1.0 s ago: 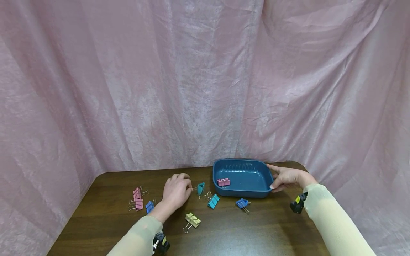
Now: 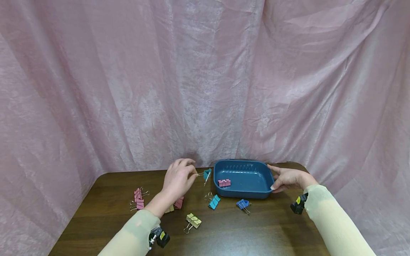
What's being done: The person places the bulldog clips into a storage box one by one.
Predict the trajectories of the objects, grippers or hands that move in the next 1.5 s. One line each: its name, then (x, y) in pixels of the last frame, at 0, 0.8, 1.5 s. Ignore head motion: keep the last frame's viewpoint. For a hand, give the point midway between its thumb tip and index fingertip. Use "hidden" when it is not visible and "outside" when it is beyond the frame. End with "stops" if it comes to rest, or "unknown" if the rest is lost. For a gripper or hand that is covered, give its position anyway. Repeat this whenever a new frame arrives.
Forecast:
teal bulldog clip: (207, 174) (212, 171) (221, 169)
left hand: (194, 175) (200, 171) (208, 169)

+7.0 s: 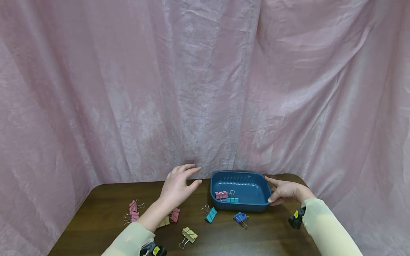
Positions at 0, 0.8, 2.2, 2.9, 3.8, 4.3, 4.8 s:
left hand: (199, 174) (171, 179) (172, 226) (180, 235) (182, 234) (182, 231) (180, 230)

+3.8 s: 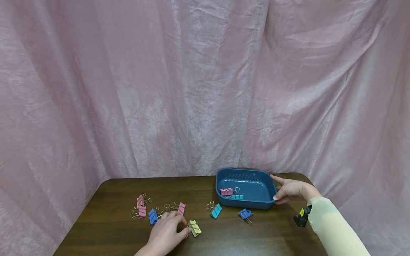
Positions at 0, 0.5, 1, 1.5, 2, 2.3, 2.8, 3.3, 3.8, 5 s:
yellow bulldog clip: (195, 228) (194, 227) (192, 229) (191, 230) (190, 229) (192, 225) (194, 217) (197, 209) (199, 202) (210, 185)
left hand: (188, 229) (187, 226) (185, 224) (182, 225) (182, 223) (183, 219) (185, 210) (186, 204) (190, 195) (202, 179)

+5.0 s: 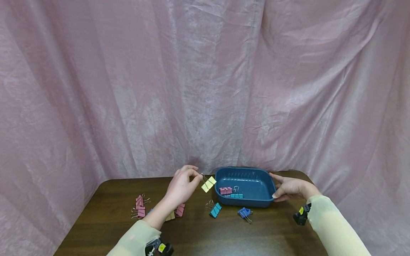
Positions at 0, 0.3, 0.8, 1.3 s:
yellow bulldog clip: (208, 184) (210, 181) (213, 176) (221, 177)
left hand: (200, 178) (201, 175) (205, 171) (213, 170)

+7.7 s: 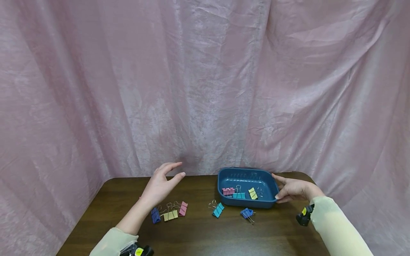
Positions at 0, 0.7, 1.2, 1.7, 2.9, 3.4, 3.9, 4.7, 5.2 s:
left hand: (183, 168) (170, 182) (166, 196) (166, 201) (165, 205) (166, 204) (166, 205) (168, 207) (170, 204)

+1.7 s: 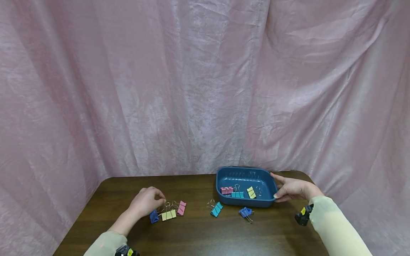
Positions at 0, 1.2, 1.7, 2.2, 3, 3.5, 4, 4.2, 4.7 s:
yellow bulldog clip: (168, 215) (168, 215) (169, 214) (169, 215) (170, 217) (172, 215) (175, 212) (176, 210) (179, 205)
left hand: (164, 200) (163, 204) (164, 204) (164, 205) (166, 207) (168, 204) (171, 201) (172, 199) (174, 195)

